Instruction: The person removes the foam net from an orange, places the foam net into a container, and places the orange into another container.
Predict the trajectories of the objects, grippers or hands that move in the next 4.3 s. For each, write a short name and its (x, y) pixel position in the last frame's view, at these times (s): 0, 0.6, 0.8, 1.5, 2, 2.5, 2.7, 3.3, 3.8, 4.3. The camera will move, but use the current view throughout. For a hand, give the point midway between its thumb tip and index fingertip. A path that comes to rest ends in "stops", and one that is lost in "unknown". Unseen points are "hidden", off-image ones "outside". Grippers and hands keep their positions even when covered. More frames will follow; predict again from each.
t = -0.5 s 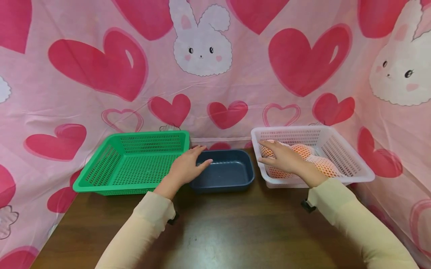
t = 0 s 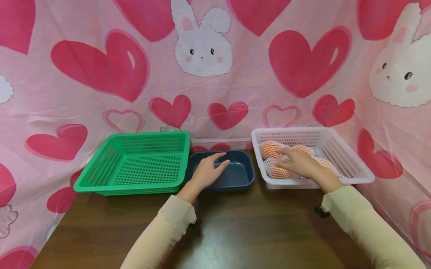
orange: (277, 169) (277, 169) (277, 169) (277, 167) (277, 167) (277, 167) (278, 167) (278, 163) (278, 160) (276, 159)
white foam net: (275, 168) (275, 168) (275, 168) (275, 166) (274, 167) (275, 167) (275, 167) (275, 164) (274, 161) (273, 159)
left hand: (228, 158) (252, 163) (257, 165) (262, 167) (263, 167) (263, 168) (262, 168) (262, 169) (262, 169) (259, 171)
right hand: (277, 159) (279, 164) (278, 165) (276, 169) (277, 169) (278, 169) (279, 168) (279, 165) (277, 162) (274, 160)

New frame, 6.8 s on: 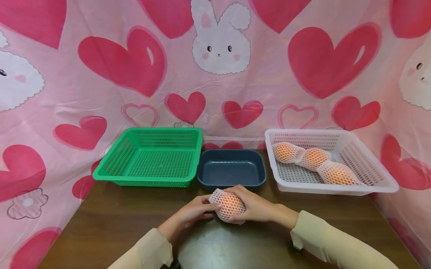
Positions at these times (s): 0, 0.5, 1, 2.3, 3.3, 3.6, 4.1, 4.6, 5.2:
orange: (230, 205) (232, 207) (234, 211) (232, 213) (234, 214) (233, 214) (234, 214) (234, 215) (232, 212)
white foam net: (228, 206) (230, 208) (234, 210) (232, 213) (234, 214) (233, 214) stops
left hand: (221, 204) (222, 204) (226, 203) (225, 205) (229, 208) (226, 206) (230, 207) (228, 207) (224, 202)
right hand: (226, 207) (227, 203) (231, 200) (232, 203) (237, 210) (236, 206) (233, 202) (234, 209) (233, 201)

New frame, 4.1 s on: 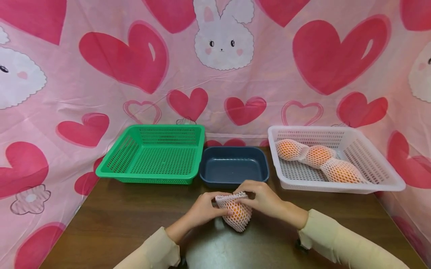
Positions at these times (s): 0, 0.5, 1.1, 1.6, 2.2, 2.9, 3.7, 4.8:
orange: (236, 212) (237, 212) (235, 210) (235, 208) (233, 210) (230, 209) (225, 207) (220, 206)
white foam net: (235, 211) (236, 211) (233, 209) (234, 204) (232, 207) (230, 205) (225, 199) (222, 194)
left hand: (232, 205) (230, 205) (226, 200) (231, 202) (230, 204) (229, 201) (223, 192) (225, 205)
right hand: (235, 200) (237, 207) (236, 199) (235, 202) (241, 211) (235, 206) (229, 203) (226, 194)

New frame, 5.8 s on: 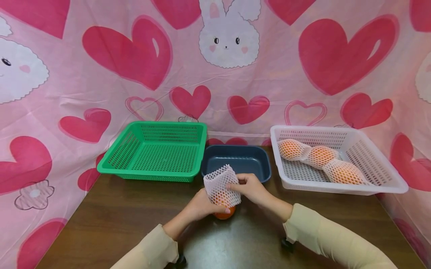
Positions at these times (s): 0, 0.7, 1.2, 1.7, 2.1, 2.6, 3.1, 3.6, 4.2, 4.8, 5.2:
orange: (223, 205) (222, 206) (221, 205) (221, 205) (221, 205) (222, 205) (219, 202) (210, 194) (181, 174) (160, 158) (147, 154)
white foam net: (222, 188) (225, 170) (228, 157) (226, 165) (225, 166) (226, 168) stops
left hand: (227, 198) (227, 204) (228, 204) (228, 204) (228, 204) (229, 205) (227, 198) (216, 190) (188, 170) (164, 151) (151, 148)
right hand: (226, 187) (231, 169) (234, 157) (232, 167) (232, 167) (234, 166) (233, 163) (221, 161) (202, 163) stops

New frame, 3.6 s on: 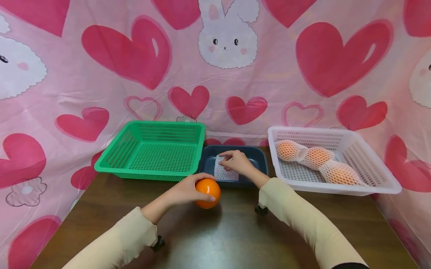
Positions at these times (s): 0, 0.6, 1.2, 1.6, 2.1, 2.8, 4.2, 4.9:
orange: (207, 193) (179, 173) (158, 157) (145, 153) (141, 157) (134, 163) (134, 163) (128, 163)
left hand: (214, 190) (186, 169) (162, 150) (149, 147) (141, 153) (132, 159) (131, 156) (151, 140)
right hand: (219, 161) (200, 162) (198, 163) (199, 164) (199, 165) (199, 165) (200, 163) (211, 158)

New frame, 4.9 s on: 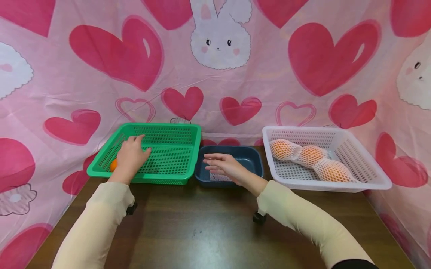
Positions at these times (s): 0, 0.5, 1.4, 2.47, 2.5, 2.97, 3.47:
left hand: (144, 143) (161, 142) (198, 150) (244, 158) (246, 158) (266, 163) (271, 164)
right hand: (207, 159) (225, 153) (271, 146) (323, 155) (324, 155) (330, 158) (331, 165)

